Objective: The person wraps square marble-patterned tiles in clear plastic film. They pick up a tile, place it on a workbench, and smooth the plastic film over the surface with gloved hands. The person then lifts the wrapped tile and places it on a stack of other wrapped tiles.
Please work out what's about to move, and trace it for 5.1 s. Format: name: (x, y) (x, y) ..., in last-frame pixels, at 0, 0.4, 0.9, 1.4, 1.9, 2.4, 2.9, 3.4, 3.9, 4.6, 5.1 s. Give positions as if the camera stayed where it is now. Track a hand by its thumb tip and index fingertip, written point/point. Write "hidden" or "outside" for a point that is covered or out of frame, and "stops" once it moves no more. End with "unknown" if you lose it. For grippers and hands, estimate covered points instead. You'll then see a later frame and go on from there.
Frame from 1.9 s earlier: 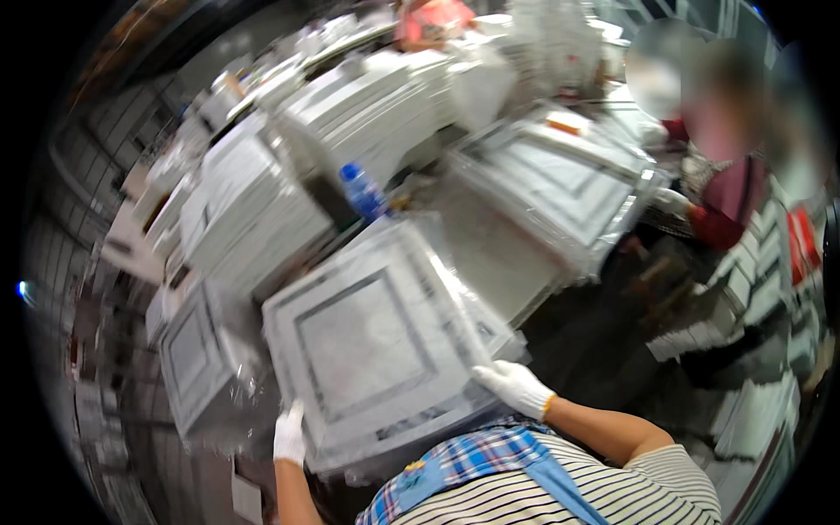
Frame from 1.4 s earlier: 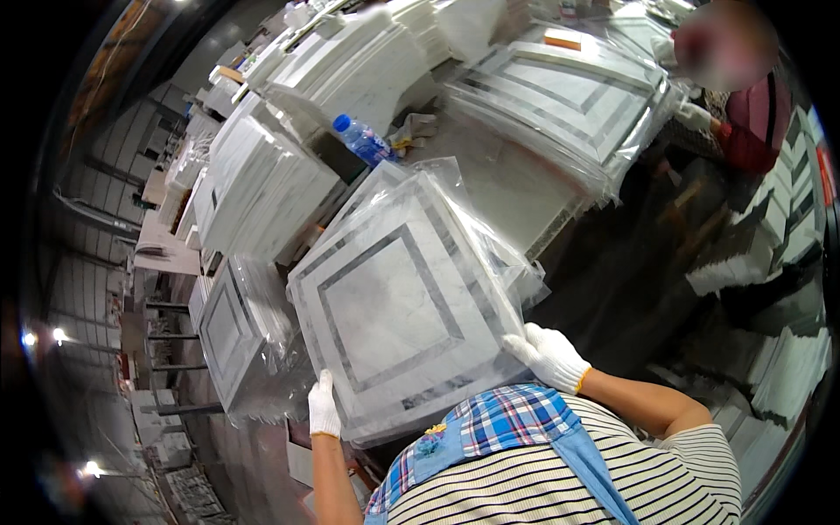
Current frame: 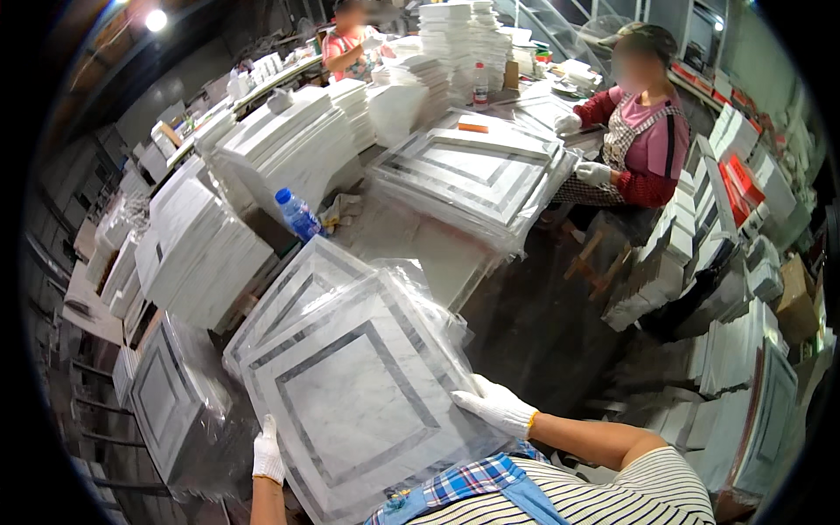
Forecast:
plastic-wrapped marble tiles with gray square borders: (354, 400) (358, 402) (358, 395) (354, 423) (333, 522) outside outside outside outside (134, 519) (116, 448)
left hand: (265, 414)/(281, 422) (271, 422)/(283, 422) (280, 409)/(290, 415) (273, 463)/(286, 457) outside outside unknown
right hand: (453, 394)/(463, 384) (430, 356)/(434, 371) (428, 337)/(427, 344) (417, 342)/(414, 336) (327, 438)/(331, 430) outside outside outside (146, 522)/(157, 516) (110, 481)/(122, 479) (103, 414)/(115, 411)

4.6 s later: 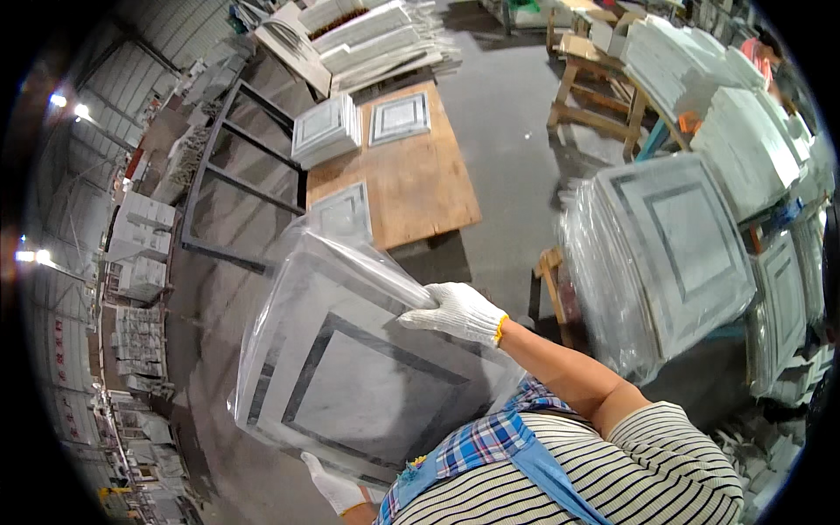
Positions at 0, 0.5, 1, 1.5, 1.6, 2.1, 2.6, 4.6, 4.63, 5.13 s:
plastic-wrapped marble tiles with gray square borders: (371, 391) (407, 236) (438, 149) (447, 98) (448, 88) (477, 52) (488, 28) outside outside outside
left hand: (305, 455)/(319, 445) (317, 300)/(327, 295) (355, 176)/(358, 181) (376, 112)/(377, 122) (380, 101)/(382, 111) (422, 58)/(425, 67) (440, 34)/(440, 47) outside outside outside
right hand: (402, 319)/(424, 310) (461, 174)/(472, 181) (507, 108)/(512, 116) (508, 73)/(515, 84) (506, 65)/(513, 76) (527, 37)/(534, 48) (529, 14)/(533, 22) outside outside outside

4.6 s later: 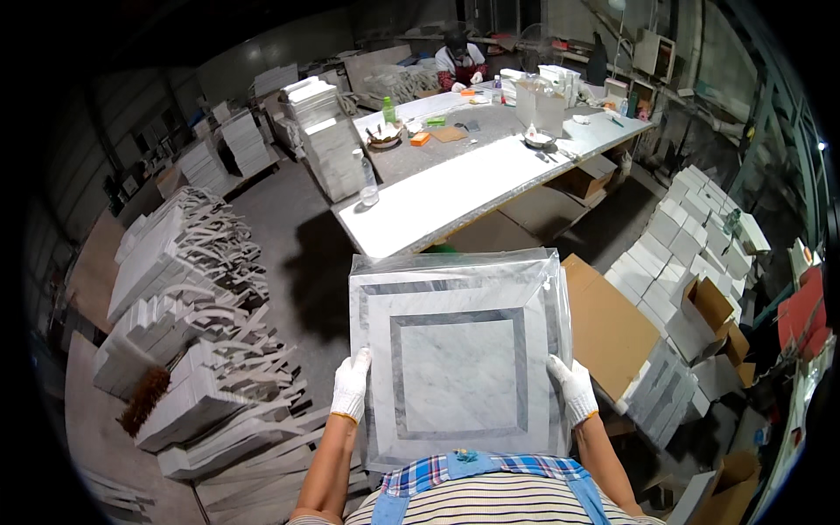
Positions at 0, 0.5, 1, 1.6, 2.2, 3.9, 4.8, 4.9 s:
plastic-wrapped marble tiles with gray square borders: (458, 373) (469, 276) (465, 228) (465, 200) (468, 190) (476, 200) (467, 187) (471, 188)
left hand: (363, 350)/(368, 360) (392, 254)/(393, 266) (407, 204)/(400, 217) (413, 185)/(408, 202) (418, 187)/(405, 207) unknown
right hand: (550, 359)/(546, 361) (541, 267)/(539, 272) (525, 226)/(524, 235) (515, 189)/(515, 199) (515, 178)/(526, 190) (538, 194)/(537, 207) stops

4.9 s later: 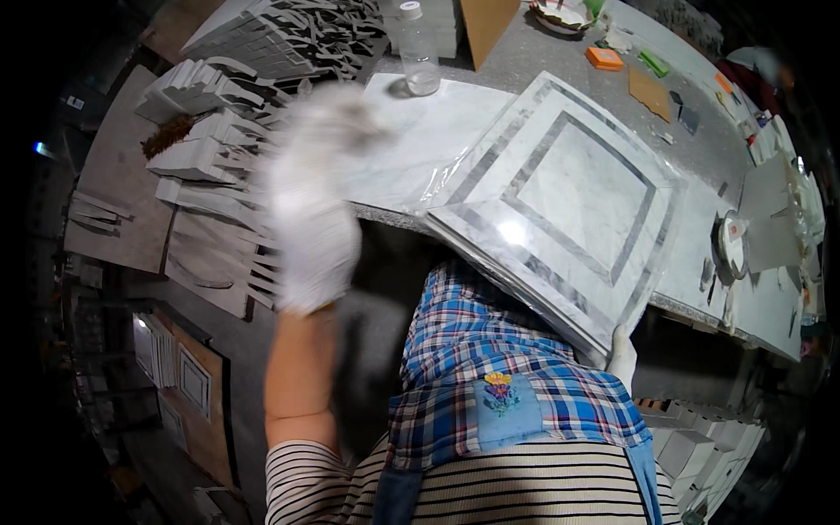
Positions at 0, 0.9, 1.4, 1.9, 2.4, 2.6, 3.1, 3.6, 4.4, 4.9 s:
plastic-wrapped marble tiles with gray square borders: (580, 194) (597, 189) (601, 185) (603, 188) (607, 190) (606, 189) (599, 191) stops
left hand: (339, 137)/(361, 126) (464, 237)/(465, 250) (472, 237)/(469, 247) (467, 237)/(461, 249) (480, 263)/(454, 247) (474, 267)/(445, 246) (461, 240)/(436, 242) (433, 199)/(430, 216) (430, 186)/(447, 208) (462, 225)/(465, 211)
right hand: (625, 326)/(608, 325) (675, 300)/(654, 318) (673, 314)/(651, 316) (668, 326)/(662, 319) (662, 329)/(668, 316) (662, 328)/(667, 315) (647, 340)/(650, 326) (634, 345)/(634, 333) (657, 326)/(638, 307) (627, 340)/(628, 317)

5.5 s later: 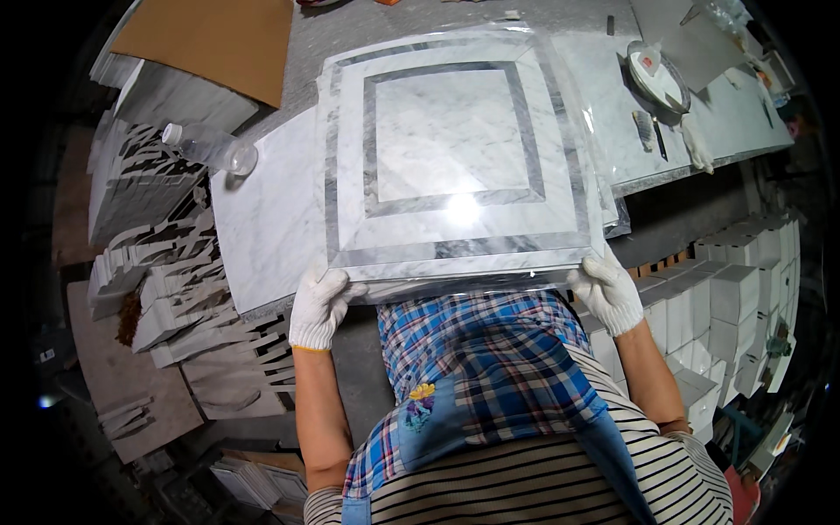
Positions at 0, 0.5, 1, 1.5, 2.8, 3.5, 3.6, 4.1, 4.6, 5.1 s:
plastic-wrapped marble tiles with gray square borders: (450, 134) (455, 137) (453, 136) (450, 141) (449, 138) (447, 127) (445, 125) (440, 127) (456, 137) (620, 144)
left hand: (343, 271)/(345, 253) (350, 279)/(352, 259) (347, 278)/(347, 264) (340, 275)/(336, 265) (335, 261)/(326, 249) (301, 244)/(323, 241) (293, 236)/(318, 234) (297, 188)/(336, 179) (279, 183)/(309, 169) (343, 92)/(389, 96)
right hand: (587, 261)/(579, 224) (592, 258)/(584, 221) (591, 259)/(582, 224) (579, 263)/(570, 243) (598, 223)/(574, 228) (601, 211)/(581, 201) (602, 187)/(574, 175) (593, 158)/(566, 151) (624, 190)/(607, 166) (726, 273)/(712, 227)

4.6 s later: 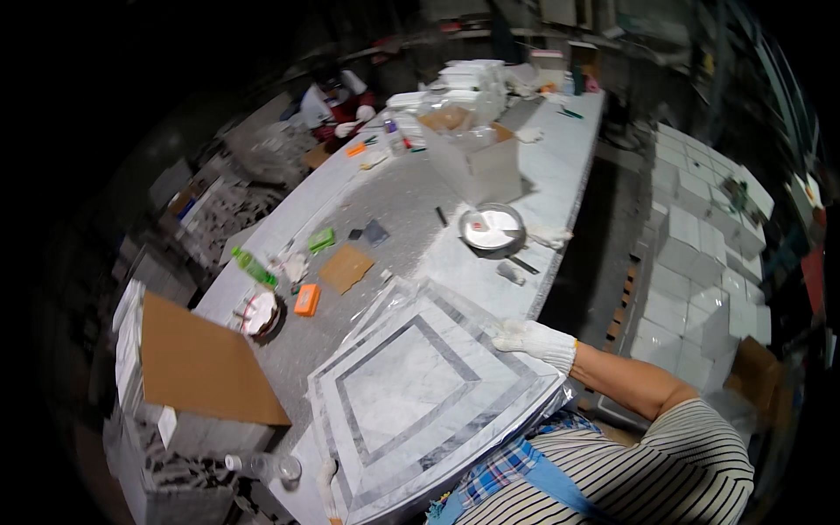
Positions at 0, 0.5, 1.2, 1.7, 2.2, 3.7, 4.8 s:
plastic-wrapped marble tiles with gray square borders: (400, 387) (460, 336) (607, 225) (585, 160) (565, 160) (547, 165) (540, 169)
open white cardboard box of plastic film: (472, 155) (472, 155) (472, 155) (472, 155) (472, 155) (437, 153) (415, 173)
left hand: (327, 458)/(339, 444) (335, 403)/(355, 391) (518, 237)/(522, 240) (538, 170)/(540, 174) (530, 179)/(525, 186) (451, 151)/(440, 143) (388, 169)/(384, 159)
right hand: (491, 343)/(483, 333) (575, 317)/(558, 296) (692, 256)/(682, 244) (645, 172)/(634, 170) (614, 155)/(604, 156) (599, 164)/(592, 167) (589, 183)/(591, 188)

